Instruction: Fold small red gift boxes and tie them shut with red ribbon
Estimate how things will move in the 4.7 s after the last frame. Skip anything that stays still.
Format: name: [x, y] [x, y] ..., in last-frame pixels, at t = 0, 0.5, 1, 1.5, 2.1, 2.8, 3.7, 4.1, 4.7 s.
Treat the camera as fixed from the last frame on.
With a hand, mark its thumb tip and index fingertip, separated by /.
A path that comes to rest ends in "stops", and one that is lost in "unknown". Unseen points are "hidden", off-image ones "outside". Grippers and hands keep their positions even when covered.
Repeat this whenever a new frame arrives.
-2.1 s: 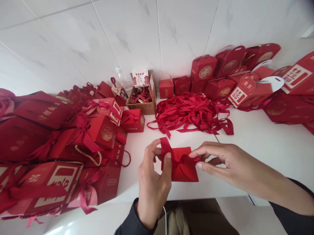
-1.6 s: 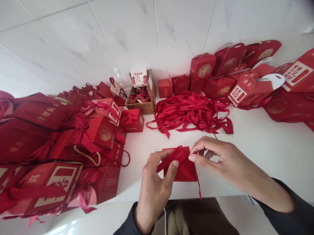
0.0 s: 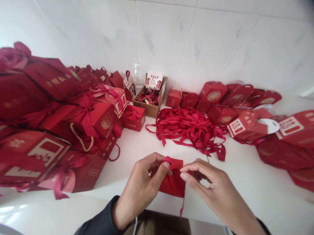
small red gift box: [172, 179] [177, 179] [179, 179] [179, 179] [176, 172] [180, 184] [175, 198] [173, 198] [176, 189]
red satin ribbon: [172, 166] [173, 168] [171, 170] [172, 167] [175, 170] [175, 173] [180, 185] [178, 184] [181, 175]
left hand: [169, 161]/[169, 173] [176, 171]/[184, 177] [179, 166]/[180, 177] [175, 161]/[180, 169] [174, 165]/[179, 169] [177, 167]/[181, 172] [177, 167]/[176, 189] [176, 167]/[174, 192] [177, 168]/[171, 192]
right hand: [181, 173]/[179, 176] [177, 173]/[178, 178] [180, 164]/[176, 166] [176, 174]/[176, 167] [182, 176]/[181, 172] [186, 179]/[183, 179] unknown

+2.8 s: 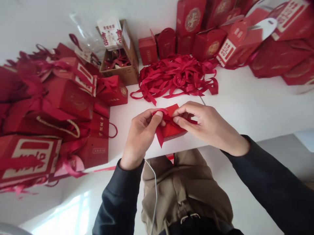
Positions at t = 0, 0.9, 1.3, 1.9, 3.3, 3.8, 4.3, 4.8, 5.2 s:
small red gift box: [172, 124] [171, 137] [170, 137] [173, 132] [169, 128] [170, 124] [169, 124] [169, 120] [170, 119]
red satin ribbon: [165, 117] [172, 125] [169, 124] [173, 118] [161, 120] [160, 118] [163, 116] [162, 115] [167, 113]
left hand: [164, 111]/[170, 114] [165, 112]/[168, 128] [164, 112]/[165, 131] [165, 113]/[164, 132] [162, 111]/[166, 124] [162, 107]/[169, 110] [166, 110]/[165, 111] [167, 111]/[165, 105] [163, 100]/[165, 121]

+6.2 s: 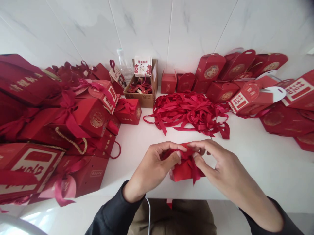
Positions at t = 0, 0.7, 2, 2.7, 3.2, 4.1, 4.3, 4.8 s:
red satin ribbon: [188, 155] [183, 150] [185, 155] [188, 152] [192, 158] [192, 162] [193, 164] [189, 161]
left hand: [184, 152]/[188, 153] [182, 150]/[185, 152] [179, 150]/[187, 148] [184, 149]/[184, 157] [183, 153]/[185, 149] [185, 148]/[183, 165] [188, 148]/[183, 169] [182, 145]/[184, 157]
right hand: [194, 153]/[189, 149] [186, 155]/[185, 148] [192, 151]/[189, 152] [199, 148]/[197, 150] [197, 150]/[195, 149] [191, 152]/[188, 146] [192, 151]/[192, 155] [195, 156]/[192, 156]

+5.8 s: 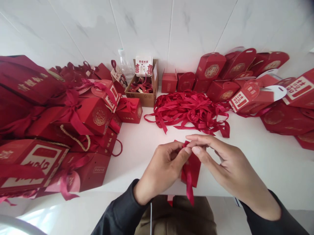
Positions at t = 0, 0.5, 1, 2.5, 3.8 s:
small red gift box: [190, 168] [188, 169] [185, 168] [179, 159] [177, 162]
red satin ribbon: [188, 160] [190, 156] [184, 154] [188, 166] [177, 159]
left hand: [194, 148]/[194, 161] [188, 142]/[187, 162] [186, 142]/[190, 152] [179, 157]/[186, 153] [156, 163]/[162, 167]
right hand: [194, 148]/[188, 141] [194, 154]/[192, 144] [191, 155]/[187, 156] [188, 152]/[183, 156] [192, 149]/[190, 150]

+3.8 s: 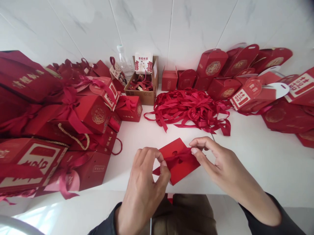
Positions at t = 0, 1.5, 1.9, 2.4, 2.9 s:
small red gift box: [178, 161] [178, 167] [186, 166] [186, 166] [190, 166]
red satin ribbon: [178, 157] [182, 158] [186, 160] [191, 169] [196, 172]
left hand: [156, 162]/[162, 166] [176, 148]/[180, 146] [169, 150]/[173, 143] [181, 164]/[191, 161] [183, 167]/[192, 166]
right hand: [192, 148]/[191, 149] [185, 174]/[181, 176] [201, 161]/[197, 159] [199, 176]/[196, 164] [211, 173]/[203, 168]

